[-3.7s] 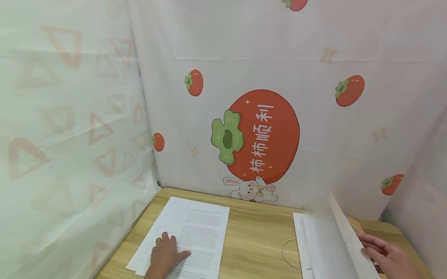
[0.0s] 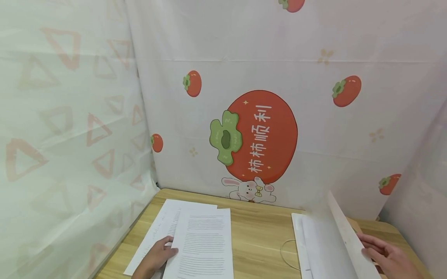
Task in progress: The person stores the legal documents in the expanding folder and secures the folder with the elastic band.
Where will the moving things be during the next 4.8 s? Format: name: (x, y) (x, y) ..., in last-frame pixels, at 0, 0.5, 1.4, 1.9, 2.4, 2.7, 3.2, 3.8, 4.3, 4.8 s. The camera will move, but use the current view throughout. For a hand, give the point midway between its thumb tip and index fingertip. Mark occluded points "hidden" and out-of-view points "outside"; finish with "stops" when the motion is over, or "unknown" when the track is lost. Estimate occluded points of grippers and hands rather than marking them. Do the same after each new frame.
printed white document: (202, 247) (206, 248) (215, 245) (232, 243) (252, 244) (261, 245) (274, 247) (285, 247) (293, 246) (301, 246)
left hand: (177, 247) (179, 251) (189, 251) (208, 250) (226, 249) (235, 249) (248, 251) (260, 250) (269, 245) (277, 247)

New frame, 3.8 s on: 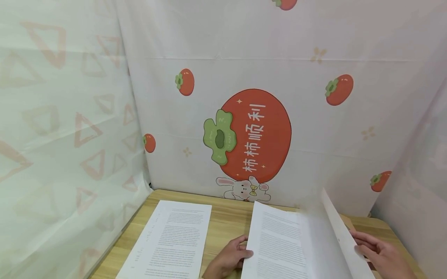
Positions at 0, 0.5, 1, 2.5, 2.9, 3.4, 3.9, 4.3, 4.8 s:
printed white document: (280, 246) (288, 244) (296, 244) (309, 246) (315, 247) (318, 247) (320, 248) (321, 248) (324, 249)
left hand: (256, 250) (264, 245) (272, 247) (285, 250) (292, 252) (299, 254) (303, 255) (304, 256) (308, 259)

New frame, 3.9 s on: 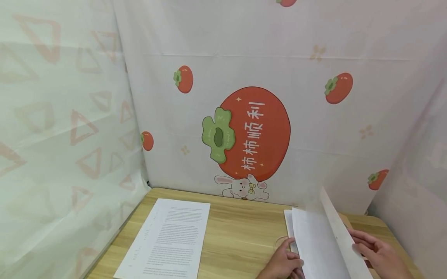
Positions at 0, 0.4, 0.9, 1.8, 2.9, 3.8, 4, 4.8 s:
left hand: (301, 253) (302, 254) (306, 257) (307, 258) (273, 261) (184, 245) (174, 245) (156, 257)

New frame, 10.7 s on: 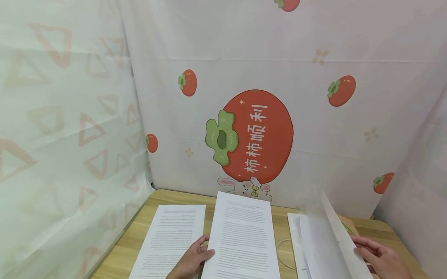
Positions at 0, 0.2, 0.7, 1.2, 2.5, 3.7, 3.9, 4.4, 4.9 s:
printed white document: (242, 239) (248, 238) (262, 241) (273, 242) (291, 247) (304, 245) (306, 245) (307, 245) (311, 246)
left hand: (216, 246) (222, 247) (235, 248) (247, 250) (265, 254) (281, 254) (284, 256) (278, 250) (284, 251)

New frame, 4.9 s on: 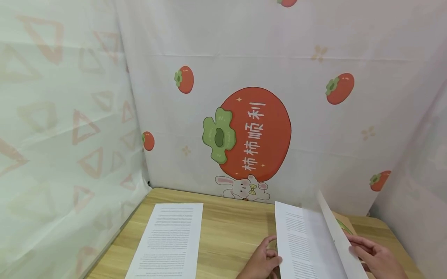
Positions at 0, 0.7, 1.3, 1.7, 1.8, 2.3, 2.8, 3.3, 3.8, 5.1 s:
printed white document: (308, 244) (313, 245) (312, 243) (313, 242) (314, 243) (317, 243) stops
left hand: (281, 250) (291, 251) (289, 249) (294, 249) (295, 249) (299, 250) (300, 249) (302, 250) (305, 252) (307, 255)

